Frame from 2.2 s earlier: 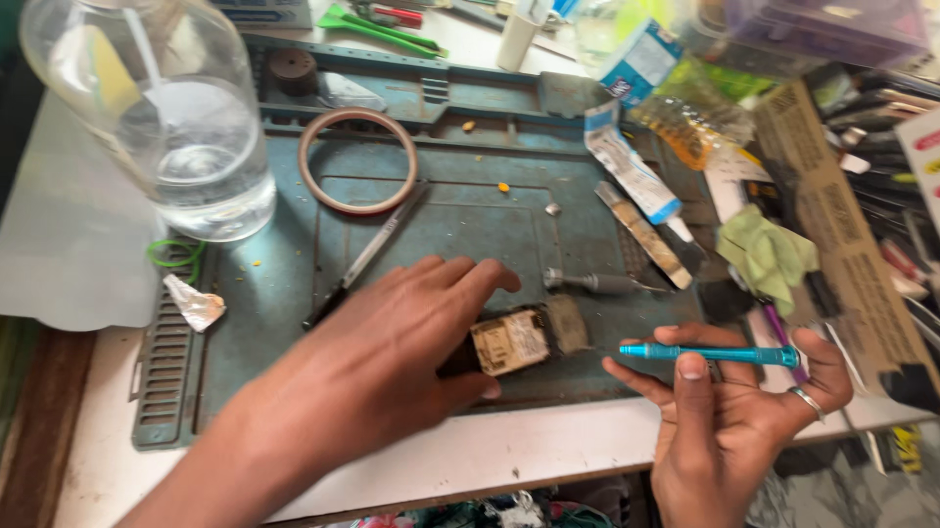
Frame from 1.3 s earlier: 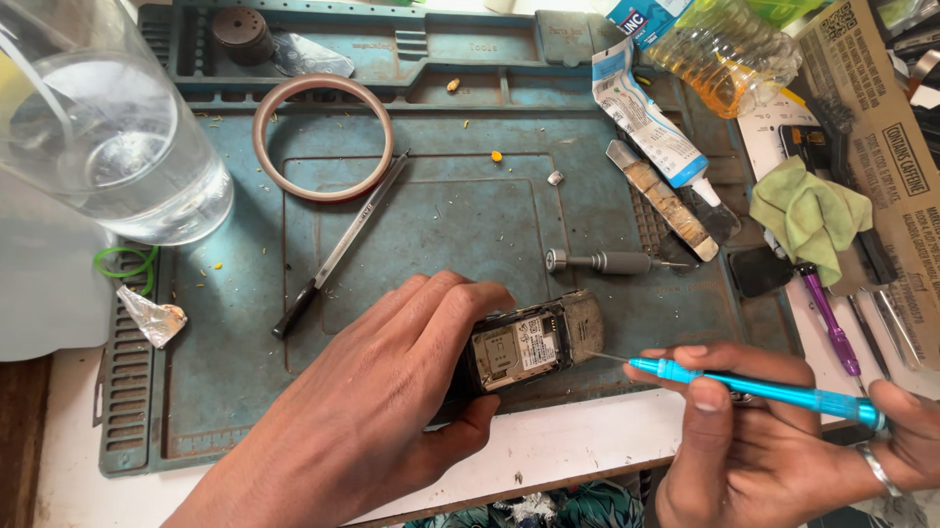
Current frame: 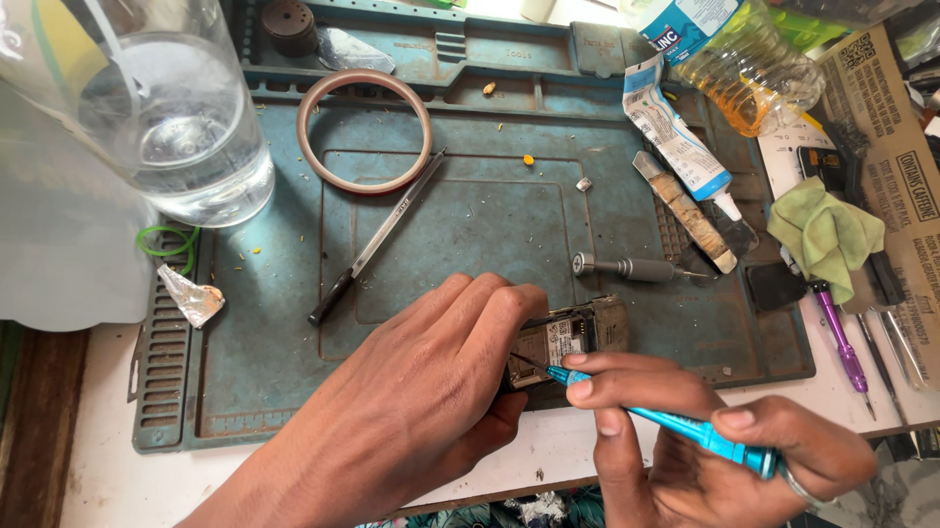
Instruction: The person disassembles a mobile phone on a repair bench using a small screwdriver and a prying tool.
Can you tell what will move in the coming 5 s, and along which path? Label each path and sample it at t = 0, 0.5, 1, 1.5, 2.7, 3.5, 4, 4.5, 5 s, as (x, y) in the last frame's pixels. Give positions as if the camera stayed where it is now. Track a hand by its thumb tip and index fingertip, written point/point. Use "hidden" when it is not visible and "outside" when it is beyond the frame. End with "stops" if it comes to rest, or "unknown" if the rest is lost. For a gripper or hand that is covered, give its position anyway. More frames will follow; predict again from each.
black flip phone: (546, 346) (546, 350) (544, 349) (544, 349) (539, 347) (541, 350) (467, 317) (440, 293) (403, 260)
teal precision screwdriver: (661, 418) (643, 425) (637, 444) (639, 444) (859, 423) outside outside outside (731, 275)
left hand: (507, 407)/(535, 305) (497, 409)/(532, 314) (498, 408)/(530, 312) (500, 412)/(528, 311) (526, 405)/(534, 270) (511, 366)/(496, 346) (444, 309)/(433, 289) (418, 287)/(394, 266) (353, 247)/(340, 245)
right hand: (616, 392)/(721, 412) (608, 396)/(710, 419) (598, 407)/(591, 391) (601, 404)/(595, 393) (796, 386)/(922, 397) (787, 397)/(904, 395) (792, 399)/(935, 398) (763, 382)/(932, 336) (642, 304)/(612, 240)

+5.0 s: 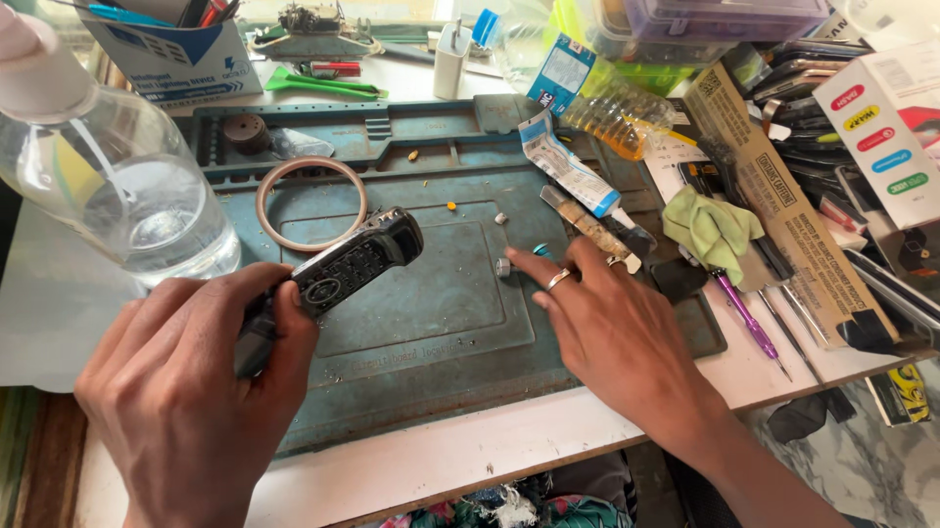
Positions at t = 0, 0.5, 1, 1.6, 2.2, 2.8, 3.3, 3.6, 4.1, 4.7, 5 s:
black flip phone: (323, 286) (315, 296) (295, 253) (342, 301) (403, 361) (433, 361) (458, 365) (467, 363) (466, 390) (452, 405) (454, 412)
teal precision screwdriver: (540, 251) (584, 259) (616, 272) stops
tape-wrapped metal pry tool: (587, 226) (587, 226) (587, 226) (615, 232) (625, 268) (655, 378) (654, 382) (655, 395) (640, 416) (614, 437) (612, 456)
grey precision screwdriver: (514, 267) (567, 237) (583, 284) stops
left hand: (282, 281)/(271, 280) (266, 306)/(243, 295) (258, 289)/(258, 249) (322, 337)/(325, 291) (321, 325)/(470, 297) (385, 344)/(476, 306) (436, 379)/(494, 330) (478, 389)/(486, 331) (494, 401)/(477, 351) (442, 407)/(471, 362) (436, 416)/(479, 358)
right hand: (554, 301)/(519, 253) (594, 221)/(609, 195) (624, 253)/(632, 190) (622, 258)/(631, 236) (627, 291)/(641, 264) (617, 374)/(628, 352) (603, 393)/(620, 360) (599, 417)/(621, 378) (563, 407)/(594, 387) (534, 429)/(555, 402) (523, 439)/(546, 418)

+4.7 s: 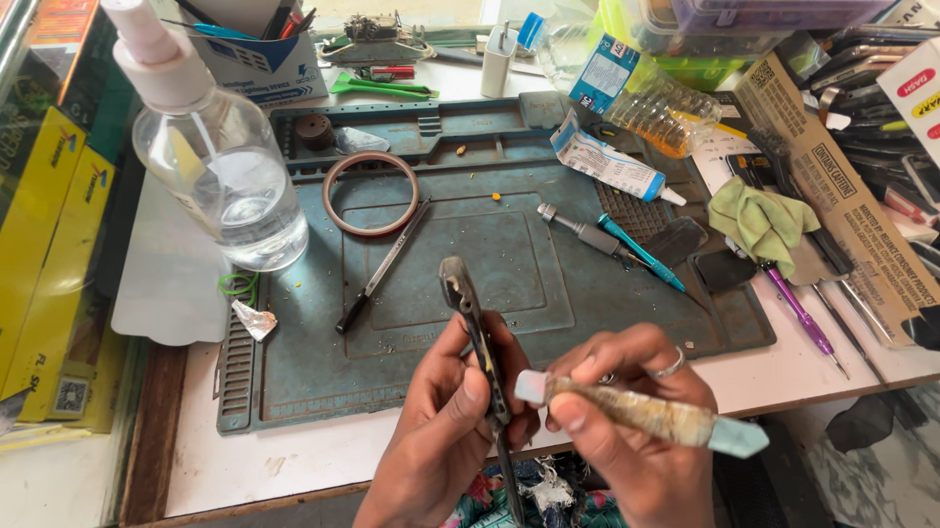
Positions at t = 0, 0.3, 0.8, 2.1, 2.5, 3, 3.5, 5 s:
black flip phone: (488, 374) (490, 380) (487, 376) (467, 362) (468, 360) (481, 383) (496, 398) (501, 377)
tape-wrapped metal pry tool: (642, 412) (638, 430) (639, 454) (524, 455) (507, 442) (545, 463) (643, 463) (574, 457)
left hand: (478, 372)/(506, 338) (472, 379)/(515, 337) (488, 385)/(507, 327) (488, 392)/(470, 323) (485, 382)/(462, 312) (492, 415)/(495, 352) (507, 441)/(521, 373) (531, 401)/(460, 314)
right hand: (563, 400)/(584, 377) (553, 409)/(575, 391) (542, 419)/(573, 412) (486, 438)/(520, 432) (475, 424)/(504, 435) (494, 454)/(545, 451) (560, 444)/(596, 434) (536, 415)/(572, 428)

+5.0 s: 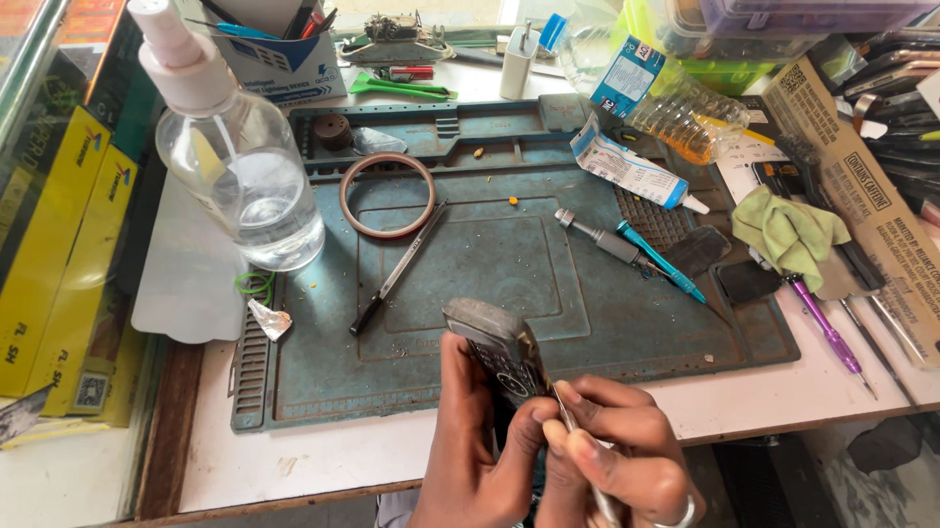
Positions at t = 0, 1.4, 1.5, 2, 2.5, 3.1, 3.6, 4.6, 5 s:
black flip phone: (514, 381) (530, 364) (522, 366) (523, 395) (531, 395) (531, 386) (532, 390) (547, 400) (546, 407)
tape-wrapped metal pry tool: (587, 466) (670, 356) (734, 394) (771, 420) (721, 401) (713, 400) (708, 399) (731, 419) (710, 451)
left hand: (544, 406)/(473, 316) (544, 426)/(494, 316) (534, 427)/(489, 318) (482, 357)/(548, 337) (494, 359)/(533, 322) (508, 403)/(503, 325) (543, 416)/(527, 326) (568, 404)/(542, 329) (566, 391)/(550, 337)
right hand: (550, 422)/(586, 437) (632, 330)/(649, 318) (664, 332)/(689, 329) (705, 357)/(730, 350) (659, 382)/(660, 341) (652, 381)/(655, 342) (648, 378)/(653, 342) (666, 397)/(672, 359) (629, 419)/(654, 387)

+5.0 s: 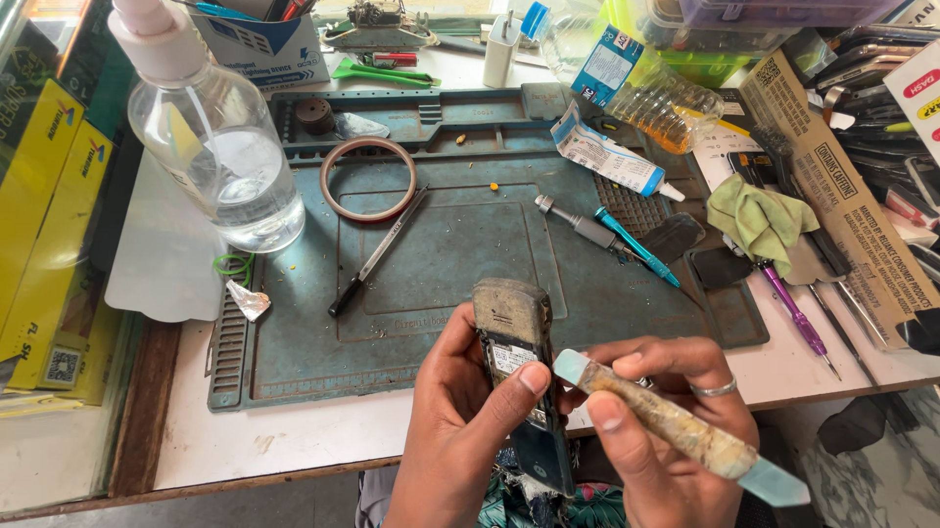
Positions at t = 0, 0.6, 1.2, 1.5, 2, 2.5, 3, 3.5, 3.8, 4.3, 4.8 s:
black flip phone: (521, 384) (521, 388) (520, 400) (517, 401) (512, 410) (511, 416) (542, 493) (545, 507) (586, 510) (612, 501) (563, 488)
tape-wrapped metal pry tool: (680, 425) (698, 447) (679, 444) (622, 465) (559, 490) (573, 494) hidden hidden hidden hidden hidden
left hand: (540, 368)/(528, 316) (562, 392)/(537, 334) (537, 390)/(533, 346) (522, 418)/(513, 362) (529, 434)/(503, 379) (543, 440)/(499, 395) (565, 463)/(546, 444) (567, 488)/(557, 456) (605, 484)/(585, 467) (614, 493)/(580, 487) (576, 478)/(551, 452)
right hand: (602, 396)/(628, 365) (626, 412)/(660, 392) (603, 401)/(635, 378) (580, 443)/(633, 425) (543, 474)/(571, 466) (562, 481)/(606, 492) (689, 525)/(690, 504) (699, 522)/(700, 511) (741, 517)/(739, 492) (671, 496)/(719, 526) (693, 523)/outside

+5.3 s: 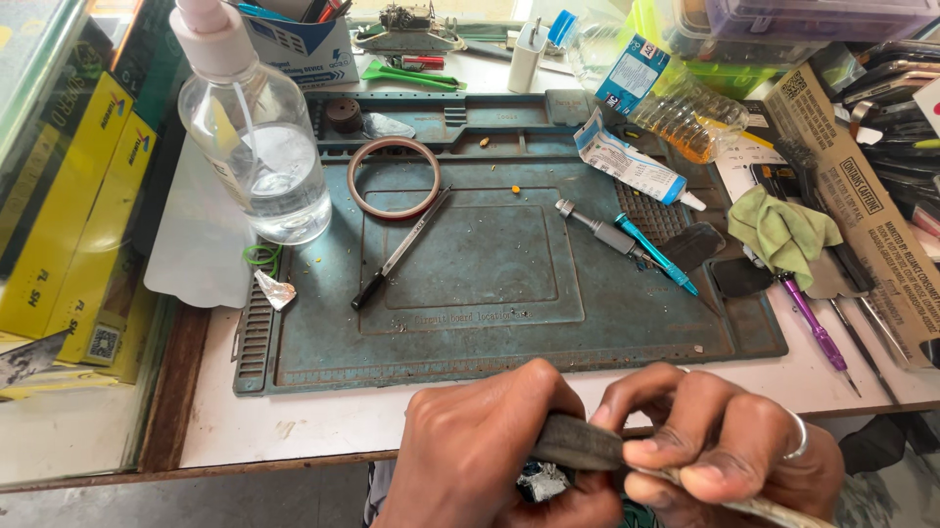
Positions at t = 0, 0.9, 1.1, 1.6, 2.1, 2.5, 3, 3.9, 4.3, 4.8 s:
black flip phone: (570, 443) (568, 417) (554, 409) (551, 399) (607, 487) outside (622, 510) (617, 509) (613, 511) (607, 504)
tape-wrapped metal pry tool: (742, 503) (738, 466) (722, 448) (709, 433) (718, 525) outside outside (781, 525) (782, 507) (757, 527)
left hand: (601, 468)/(558, 428) (610, 445)/(551, 397) (586, 453)/(538, 381) (593, 444)/(539, 379) (649, 489)/(592, 468) (646, 507)/(615, 492) (639, 483)/(596, 475) (641, 515)/(620, 408) (592, 498)/(600, 399) (583, 468)/(561, 471)
right hand: (667, 487)/(702, 492) (634, 435)/(678, 445) (617, 429)/(657, 436) (610, 414)/(650, 415) (710, 525)/(738, 524) (789, 518)/outside (770, 524)/outside outside outside/(743, 523) (649, 524)/(705, 527)

